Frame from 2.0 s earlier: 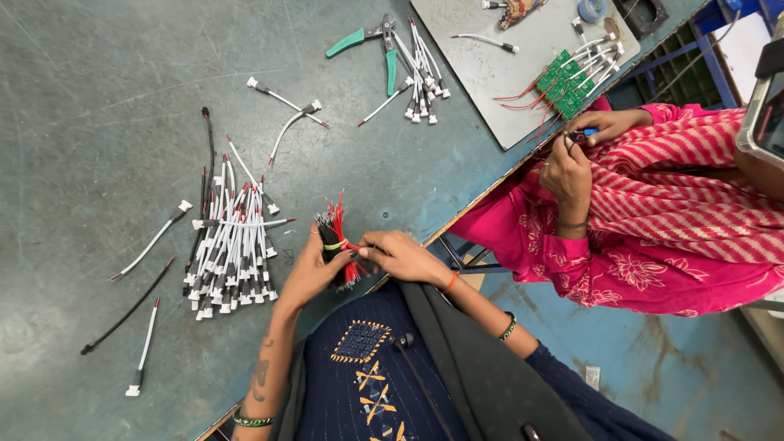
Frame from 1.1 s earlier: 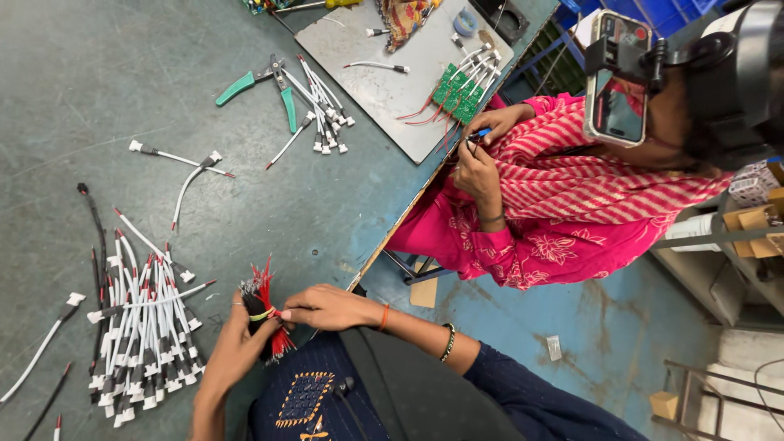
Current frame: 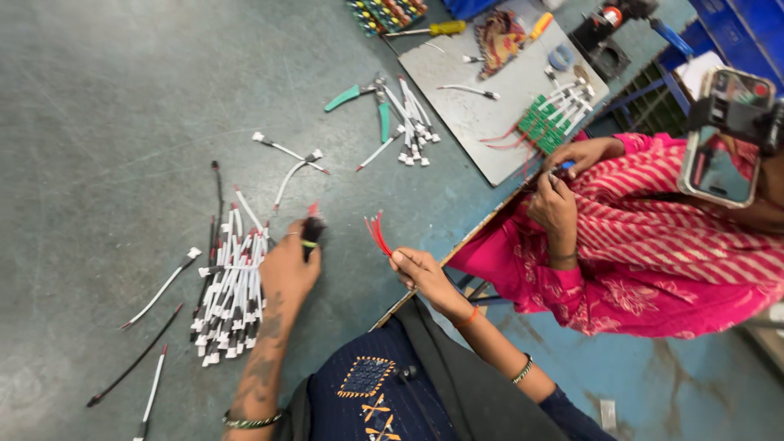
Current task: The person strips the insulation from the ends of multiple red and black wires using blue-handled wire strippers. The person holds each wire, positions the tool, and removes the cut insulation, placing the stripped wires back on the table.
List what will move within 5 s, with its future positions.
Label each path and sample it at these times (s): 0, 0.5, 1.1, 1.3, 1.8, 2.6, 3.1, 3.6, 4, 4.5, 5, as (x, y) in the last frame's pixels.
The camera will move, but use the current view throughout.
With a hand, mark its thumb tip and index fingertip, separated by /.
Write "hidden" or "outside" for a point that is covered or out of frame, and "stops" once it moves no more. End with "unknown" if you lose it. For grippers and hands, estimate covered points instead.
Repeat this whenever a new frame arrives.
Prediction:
small bunch of red wires: (382, 243) (344, 258) (324, 265) (326, 274) (326, 284) (318, 291) (313, 296) (311, 298) (329, 288) (341, 281) (346, 284)
left hand: (317, 246)/(299, 221) (329, 250)/(343, 236) (324, 273)/(340, 267) (326, 278)/(342, 272) (324, 295)/(337, 286) (325, 292)/(339, 286) (324, 295)/(336, 300) (317, 290)/(330, 300) (325, 298)/(337, 295) (340, 288)/(357, 297) (346, 288)/(362, 296)
right hand: (396, 255)/(398, 274) (359, 269)/(364, 286) (346, 290)/(348, 296) (349, 290)/(337, 255) (336, 278)/(325, 257) (335, 282)/(327, 270) (329, 289)/(321, 274) (329, 290)/(316, 262) (343, 281)/(334, 260) (354, 277)/(346, 264) (360, 277)/(348, 268)

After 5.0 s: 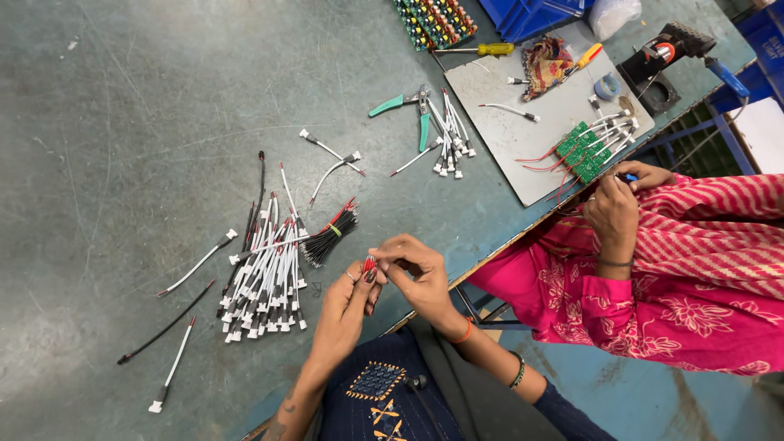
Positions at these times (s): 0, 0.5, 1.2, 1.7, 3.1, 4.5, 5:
small bunch of red wires: (369, 269) (366, 269) (359, 265) (354, 262) (351, 265) (309, 288) (312, 290)
blue-handled wire strippers: (625, 179) (625, 179) (625, 179) (625, 179) (625, 179) (625, 179) (440, 215)
left hand: (368, 273)/(383, 284) (365, 273)/(373, 278) (359, 269)/(369, 273) (355, 268)/(371, 270) (353, 271)/(369, 274) (310, 294)/(321, 296) (314, 294)/(326, 296)
right hand: (383, 265)/(373, 254) (376, 264)/(371, 260) (373, 257)/(368, 257) (369, 255)/(363, 257) (360, 256)/(357, 258) (474, 243)/(469, 230) (431, 244)/(430, 230)

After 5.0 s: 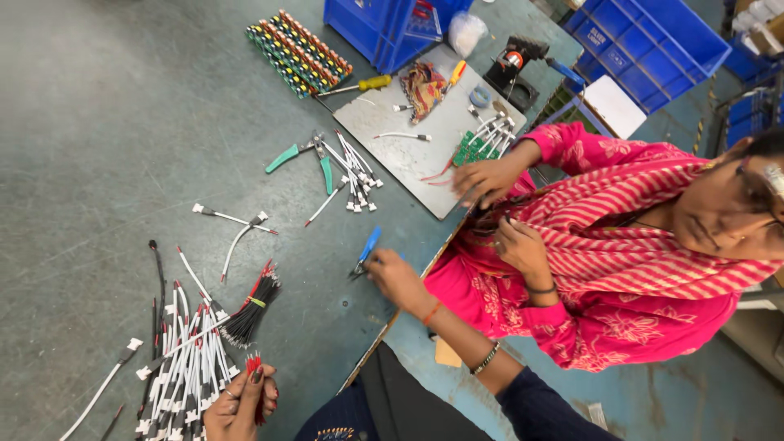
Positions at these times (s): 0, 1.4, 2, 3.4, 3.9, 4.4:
small bunch of red wires: (254, 369) (290, 357) (277, 361) (278, 364) stops
blue-handled wire strippers: (366, 251) (290, 331) (279, 332) (295, 361) (298, 353) (289, 365)
left hand: (257, 373)/(272, 369) (293, 365)/(306, 352) (280, 368)/(290, 356) (281, 371)/(292, 358) stops
right hand: (368, 279)/(363, 266) (303, 345)/(308, 325) (301, 345)/(301, 323) (320, 367)/(319, 341) (319, 358)/(315, 334) (322, 370)/(311, 336)

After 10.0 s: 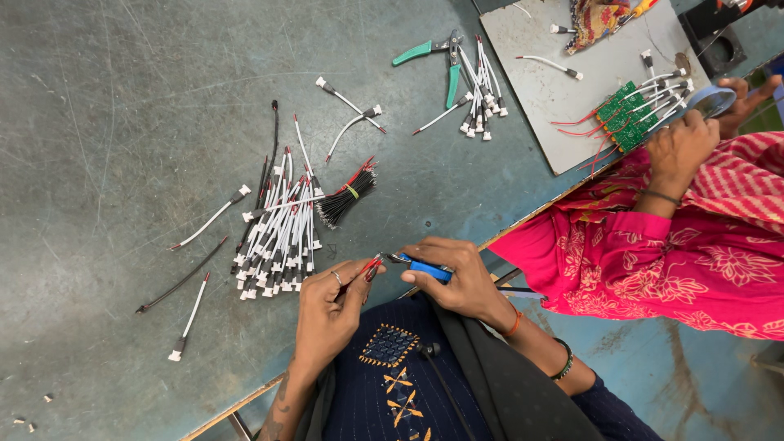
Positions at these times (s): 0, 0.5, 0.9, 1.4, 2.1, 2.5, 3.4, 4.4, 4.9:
small bunch of red wires: (371, 266) (370, 266) (373, 268) (376, 269) (380, 267) (346, 255) (329, 252) (363, 254) (353, 252)
blue-handled wire strippers: (420, 266) (426, 262) (421, 266) (440, 254) (415, 247) (433, 228) (519, 177) (411, 239) (411, 252)
pair of short red wires: hidden hidden hidden hidden hidden (386, 256) (474, 184) stops
left hand: (368, 274)/(381, 263) (368, 273)/(382, 266) (369, 273)/(384, 270) (374, 278)/(389, 278) (377, 274)/(386, 264) (343, 249)/(356, 240) (334, 251)/(332, 247) (367, 256)/(368, 256) (357, 257)/(362, 246)
right hand: (405, 275)/(403, 253) (409, 270)/(412, 249) (406, 280)/(404, 244) (411, 270)/(409, 247) (395, 261)/(394, 261) (417, 239)/(418, 242) (503, 161)/(501, 173) (393, 249)/(386, 245) (393, 262)/(398, 240)

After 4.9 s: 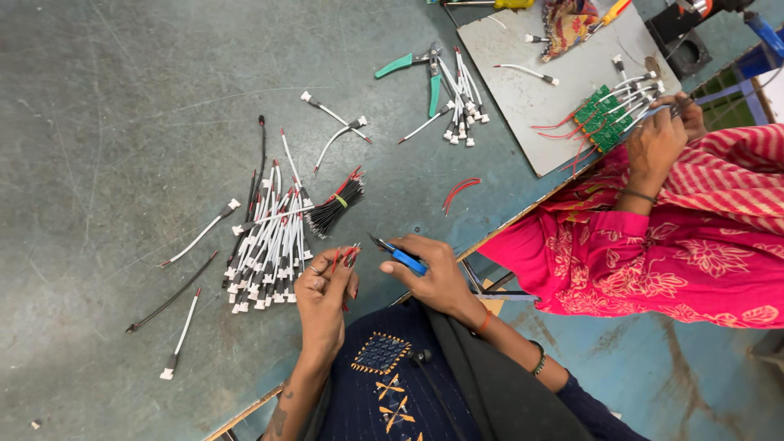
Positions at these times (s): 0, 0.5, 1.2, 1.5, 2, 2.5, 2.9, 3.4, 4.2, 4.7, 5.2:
small bunch of red wires: (344, 258) (343, 260) (343, 261) (344, 258) (343, 257) (344, 256) (351, 264) (355, 269) (356, 273) (352, 268) (365, 255)
blue-handled wire strippers: (401, 256) (397, 265) (398, 263) (399, 263) (400, 259) (400, 257) (402, 242) (402, 240) (398, 243) (395, 248) (410, 242)
left hand: (348, 263)/(353, 253) (350, 263)/(355, 250) (350, 264)/(355, 252) (350, 261)/(355, 251) (351, 259)/(356, 247) (351, 258)/(357, 247) (361, 265)/(368, 259) (369, 269)/(373, 265) (369, 271)/(372, 269) (361, 270)/(362, 261) (382, 255)/(380, 251)
right hand: (383, 266)/(387, 245) (380, 276)/(382, 254) (380, 274)/(383, 250) (381, 272)/(382, 249) (381, 269)/(385, 246) (381, 265)/(390, 249) (384, 253)/(379, 248) (385, 252)/(386, 250) (382, 257)/(384, 260) (377, 260)/(380, 261) (396, 252)/(394, 242)

